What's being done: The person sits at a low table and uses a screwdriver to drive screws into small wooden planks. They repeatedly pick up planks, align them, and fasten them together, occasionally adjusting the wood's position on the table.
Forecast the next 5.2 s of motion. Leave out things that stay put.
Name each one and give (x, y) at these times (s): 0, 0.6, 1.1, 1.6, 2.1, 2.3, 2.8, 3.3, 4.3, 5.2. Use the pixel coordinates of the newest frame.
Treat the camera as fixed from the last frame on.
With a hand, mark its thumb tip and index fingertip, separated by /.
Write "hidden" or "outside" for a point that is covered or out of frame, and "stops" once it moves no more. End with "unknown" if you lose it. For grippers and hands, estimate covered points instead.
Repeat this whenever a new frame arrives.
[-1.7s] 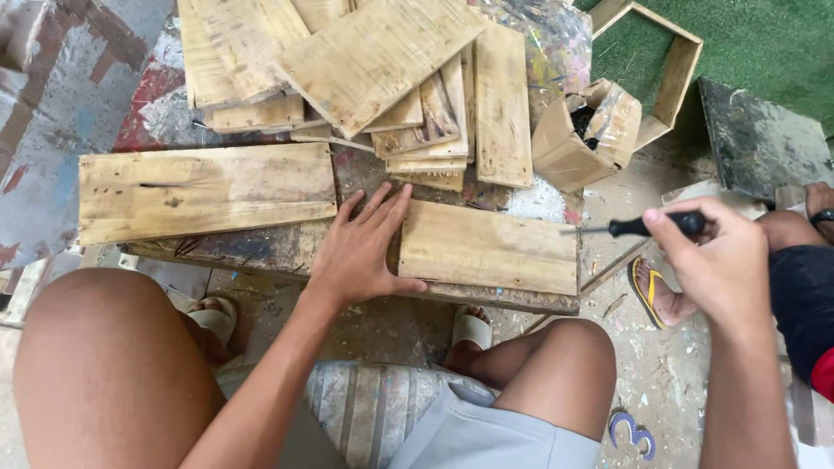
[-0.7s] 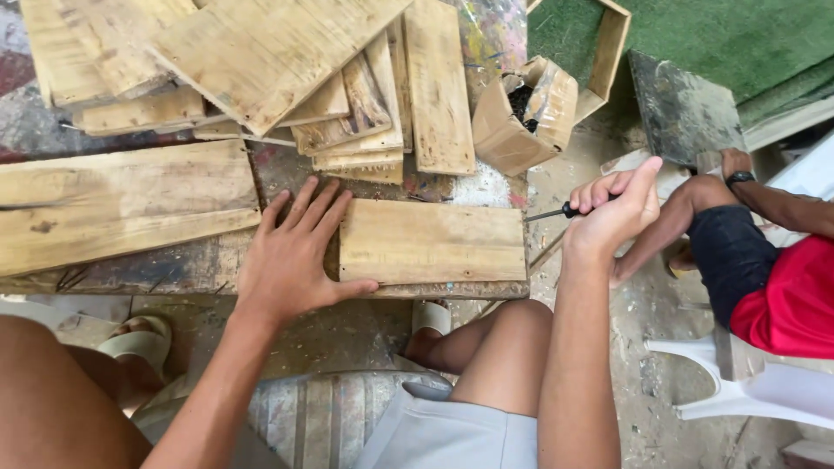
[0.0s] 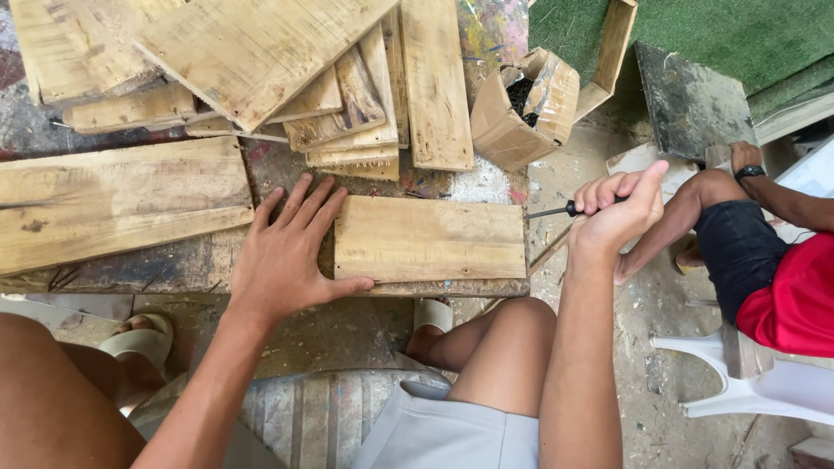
black-handled screwdriver: (585, 206) (565, 199) (568, 201) (562, 194) (569, 192) (572, 197) (556, 185) (567, 189) (606, 253) (612, 268)
left hand: (372, 285)/(344, 188) (394, 280)/(362, 183) (507, 266)/(505, 205) (509, 262)/(506, 204) (509, 267)/(507, 207) (510, 268)/(505, 210) (506, 268)/(503, 209) (508, 262)/(504, 205) (511, 287)/(516, 210) (509, 286)/(500, 216)
right hand: (665, 168)/(622, 194) (619, 142)/(594, 181) (577, 218)/(579, 192) (572, 201)/(570, 191) (571, 178)/(586, 182) (595, 203)/(574, 177) (555, 186)/(560, 177) (581, 193)/(576, 180) (622, 256)/(609, 241) (631, 270)/(617, 258)

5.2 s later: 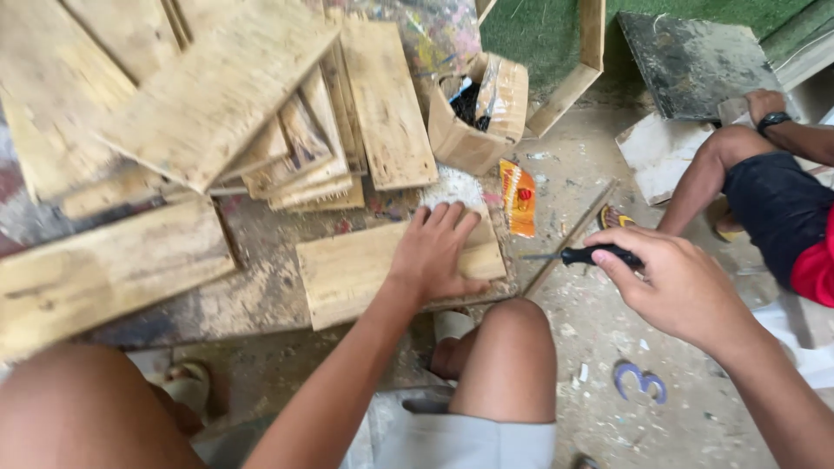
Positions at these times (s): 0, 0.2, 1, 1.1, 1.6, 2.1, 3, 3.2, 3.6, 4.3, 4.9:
black-handled screwdriver: (582, 255) (547, 259) (458, 270) (456, 275) (450, 263) (433, 265) (435, 254) (441, 258) (441, 261) (482, 262) (261, 304)
short light wooden plank: (400, 264) (362, 253) (317, 266) (314, 267) (315, 267) (316, 265) (316, 265) (315, 266) (315, 266) (327, 274) (326, 271)
left hand: (492, 289)/(473, 221) (452, 302)/(451, 229) (406, 308)/(404, 238) (403, 302)/(400, 237) (406, 302)/(400, 238) (404, 300)/(401, 234) (403, 303)/(402, 235) (404, 302)/(402, 235) (407, 301)/(404, 234) (358, 317)/(341, 232) (258, 348)/(224, 233)
right hand: (599, 255)/(588, 244) (560, 261)/(546, 252) (465, 275)/(466, 268) (463, 279)/(469, 274) (459, 265)/(474, 268) (466, 255)/(452, 264) (434, 265)/(457, 255) (441, 275)/(465, 242) (428, 263)/(487, 283) (483, 256)/(506, 267) (256, 313)/(262, 297)

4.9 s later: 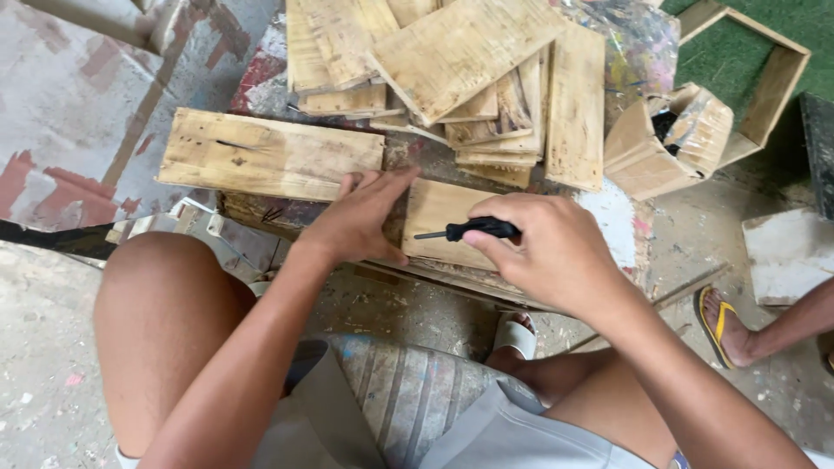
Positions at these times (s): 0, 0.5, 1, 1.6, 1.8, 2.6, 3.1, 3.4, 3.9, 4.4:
black-handled screwdriver: (467, 231) (450, 223) (449, 222) (423, 221) (431, 222) (424, 213) (418, 219) (414, 211) (426, 221) (631, 226)
short light wooden plank: (489, 231) (491, 229) (491, 230) (489, 230) (487, 230) (485, 228) (488, 228) (488, 226) (489, 228) (514, 231)
left hand: (407, 274)/(415, 167) (414, 269)/(424, 185) (415, 267)/(426, 184) (418, 268)/(424, 177) (418, 269)/(426, 177) (419, 268)/(424, 182) (416, 270)/(421, 186) (418, 271)/(425, 181) (418, 267)/(427, 176) (442, 284)/(462, 184)
right hand: (465, 236)/(464, 226) (453, 219)/(447, 206) (451, 222)/(446, 205) (468, 214)/(430, 213) (416, 236)/(469, 221) (456, 216)/(420, 212) (423, 224)/(425, 205) (427, 222)/(426, 199) (422, 239)/(423, 226) (673, 243)/(650, 249)

